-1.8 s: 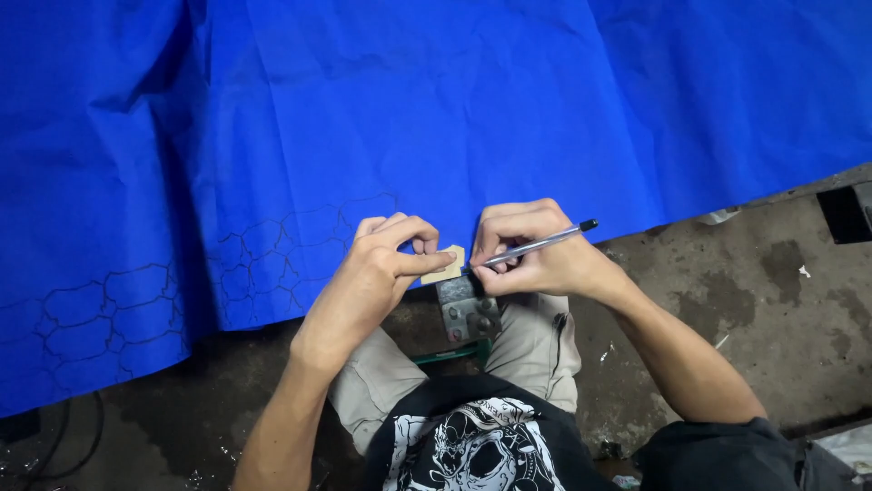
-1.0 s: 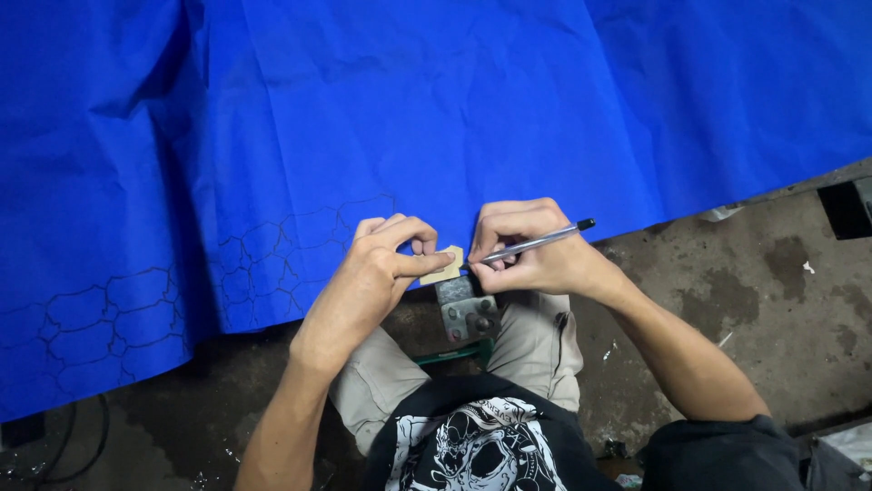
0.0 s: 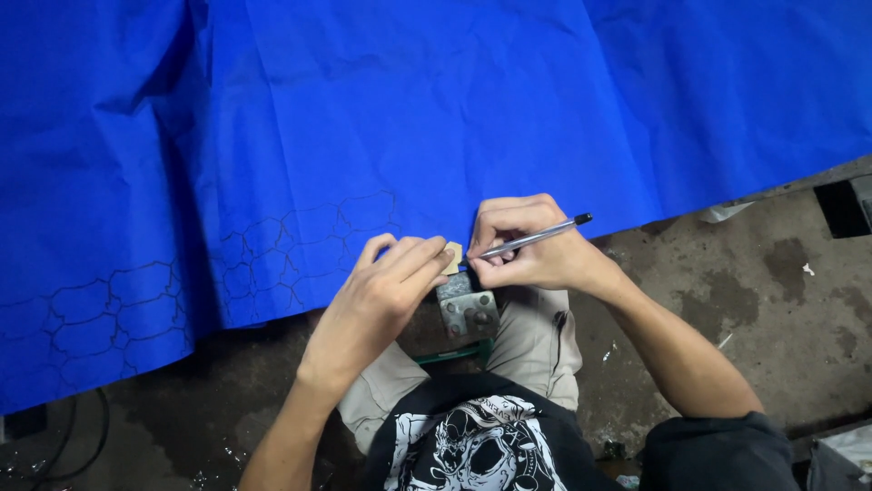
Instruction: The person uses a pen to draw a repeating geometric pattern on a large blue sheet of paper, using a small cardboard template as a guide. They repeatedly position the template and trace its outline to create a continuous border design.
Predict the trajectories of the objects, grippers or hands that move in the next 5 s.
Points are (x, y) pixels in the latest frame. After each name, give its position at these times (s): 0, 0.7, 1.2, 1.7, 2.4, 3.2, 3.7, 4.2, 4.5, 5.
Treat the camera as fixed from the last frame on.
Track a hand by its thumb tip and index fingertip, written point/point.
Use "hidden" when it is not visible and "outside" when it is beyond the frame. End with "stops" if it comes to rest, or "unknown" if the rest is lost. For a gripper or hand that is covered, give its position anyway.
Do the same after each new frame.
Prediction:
right hand: (461, 257)/(485, 261) (462, 262)/(486, 266) (462, 262)/(491, 265) (464, 264)/(495, 266) (463, 262)/(497, 266) (465, 254)/(499, 258) (464, 255)/(500, 258) (465, 250)/(501, 256) (464, 246)/(501, 254) (462, 252)/(495, 258)

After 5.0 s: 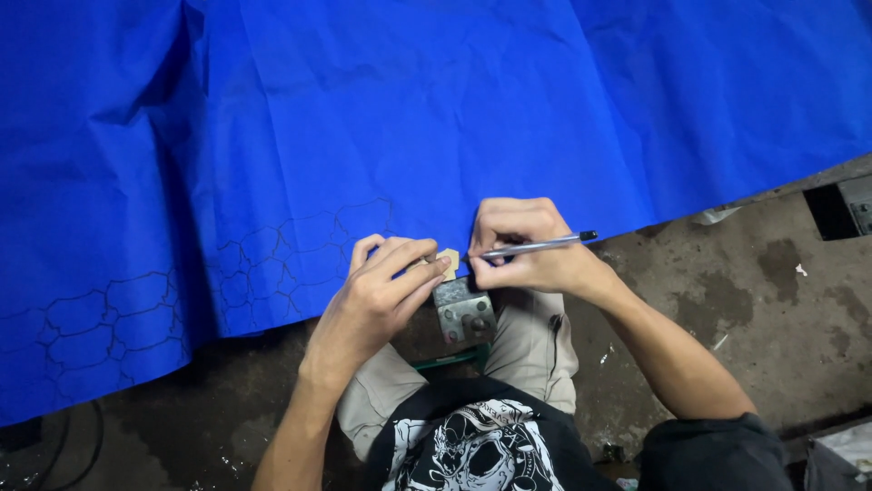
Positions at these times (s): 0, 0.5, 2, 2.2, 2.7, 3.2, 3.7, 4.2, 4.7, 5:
clear ballpoint pen with black ends: (531, 247) (526, 223) (526, 232) (522, 231) (523, 217) (526, 224) (518, 223) (539, 210) (526, 239) (504, 242)
left hand: (439, 278)/(446, 269) (437, 278)/(442, 272) (437, 276)/(440, 272) (437, 277)/(440, 271) (435, 278)/(440, 272) (434, 277)/(439, 271) (435, 276)/(440, 270) (433, 277)/(439, 274) (442, 277)/(427, 261) (441, 273)/(437, 264)
right hand: (458, 258)/(491, 264) (451, 241)/(478, 242) (452, 249)/(487, 254) (450, 243)/(484, 251) (454, 245)/(482, 248) (451, 246)/(479, 249) (451, 244)/(469, 245) (464, 228)/(480, 225) (449, 262)/(459, 251) (433, 270)/(441, 263)

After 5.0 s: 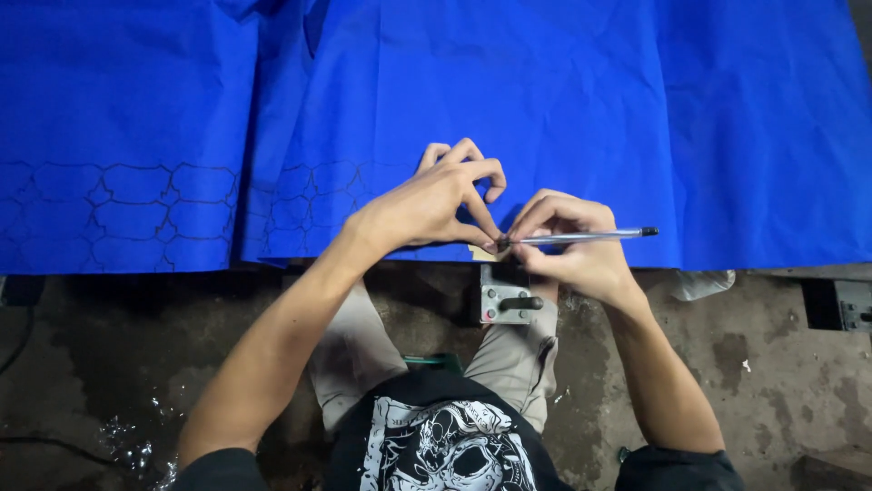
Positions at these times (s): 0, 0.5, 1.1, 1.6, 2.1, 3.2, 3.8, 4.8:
clear ballpoint pen with black ends: (579, 237) (609, 210) (564, 248) (574, 239) (547, 248) (540, 234) stops
right hand: (503, 246)/(511, 241) (552, 190)/(555, 188) (519, 241)/(519, 234) (525, 225)/(517, 218) (496, 258)/(493, 240) (496, 250)/(490, 247) (492, 250)/(488, 249) (491, 250)/(483, 252)

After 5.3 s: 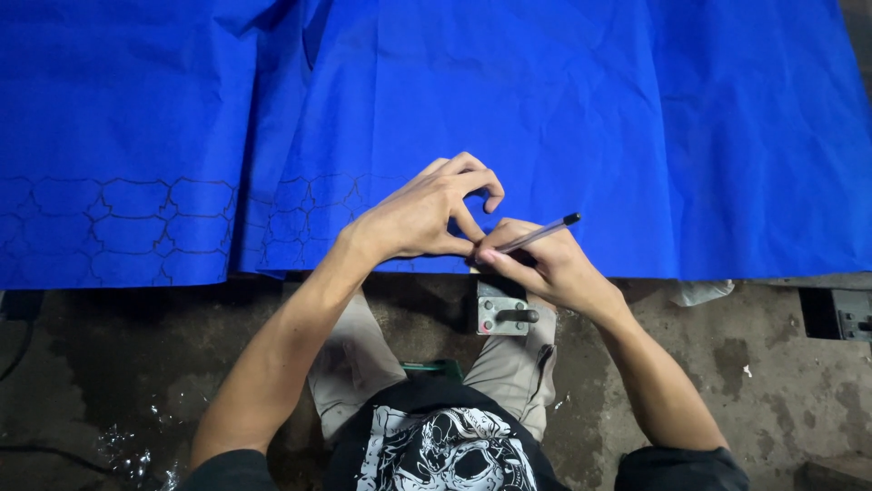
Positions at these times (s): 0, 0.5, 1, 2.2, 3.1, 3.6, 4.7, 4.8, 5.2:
clear ballpoint pen with black ends: (526, 239) (519, 233) (520, 230) (520, 232) (522, 237) (520, 237) (616, 198) (635, 196) (596, 204)
small tan cardboard template: (477, 267) (478, 268) (478, 269) (478, 268) (478, 268) (477, 269) (489, 260) stops
left hand: (483, 258)/(475, 255) (481, 258)/(475, 254) (481, 257)/(474, 255) (484, 257)/(474, 254) (478, 259)/(475, 255) (478, 257)/(475, 255) (491, 263)/(496, 255) (494, 265)/(499, 255) (495, 262)/(503, 257)
right hand: (483, 255)/(475, 254) (480, 255)/(473, 258) (481, 252)/(474, 253) (482, 250)/(475, 252) (481, 252)/(475, 254) (480, 254)/(474, 256) (563, 193)/(553, 202) (587, 182)/(575, 191) (544, 198)/(535, 191)

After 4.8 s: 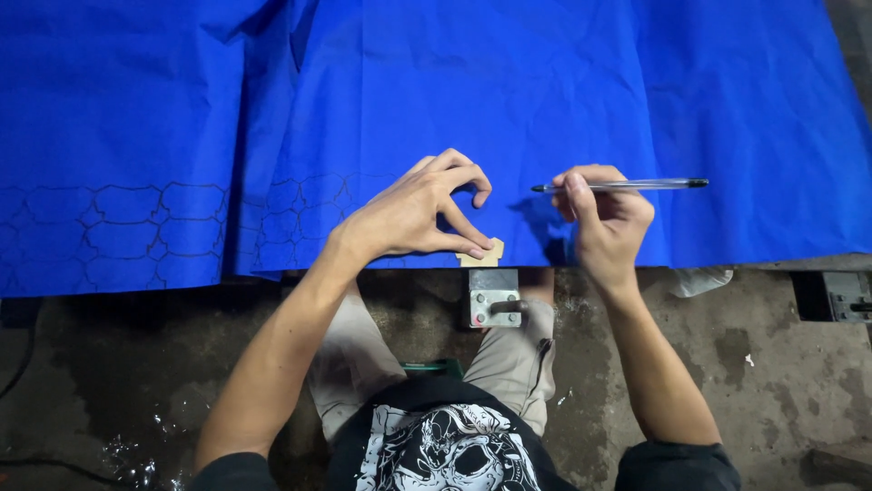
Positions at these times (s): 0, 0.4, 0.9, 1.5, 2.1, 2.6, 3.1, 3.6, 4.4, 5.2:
clear ballpoint pen with black ends: (620, 185) (582, 195) (574, 187) (534, 185) (558, 225) stops
small tan cardboard template: (480, 254) (482, 252) (492, 239) stops
left hand: (484, 259)/(488, 250) (485, 257)/(493, 251) (479, 252)/(496, 236) (471, 268)/(481, 246) (469, 259)/(484, 244) (477, 247)/(473, 224) (474, 249)/(472, 225) (475, 249)/(474, 225) (478, 248)/(466, 219) (477, 250)/(467, 223)
right hand: (572, 174)/(562, 184) (531, 191)/(522, 184) (524, 194)/(520, 185) (488, 208)/(484, 206) (516, 226)/(510, 220) stops

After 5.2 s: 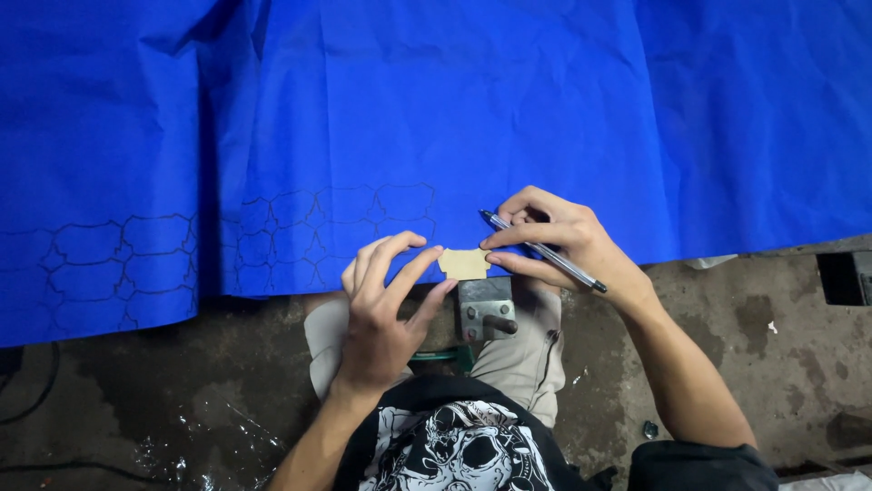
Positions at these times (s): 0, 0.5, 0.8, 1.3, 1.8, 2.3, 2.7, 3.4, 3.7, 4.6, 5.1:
clear ballpoint pen with black ends: (542, 250) (545, 249) (546, 250) (545, 253) (559, 210) (498, 220) (502, 219) (498, 222) (501, 220) (493, 218) (494, 218)
small tan cardboard template: (465, 265) (468, 261) (468, 262) (465, 264) (461, 265) (453, 269) stops
left hand: (454, 279)/(442, 250) (456, 277)/(449, 249) (455, 277)/(451, 251) (457, 294)/(471, 278) (453, 310)/(471, 278) (475, 313)/(464, 272) (471, 309)/(460, 277) (502, 362)/(459, 275) (502, 360)/(460, 280) (503, 344)/(457, 273) (504, 347)/(457, 274)
right hand: (491, 253)/(491, 248) (496, 251)/(494, 249) (498, 250)/(495, 249) (495, 255)/(491, 251) (487, 208)/(465, 204) (442, 249)/(438, 245) (443, 247)/(445, 250) stops

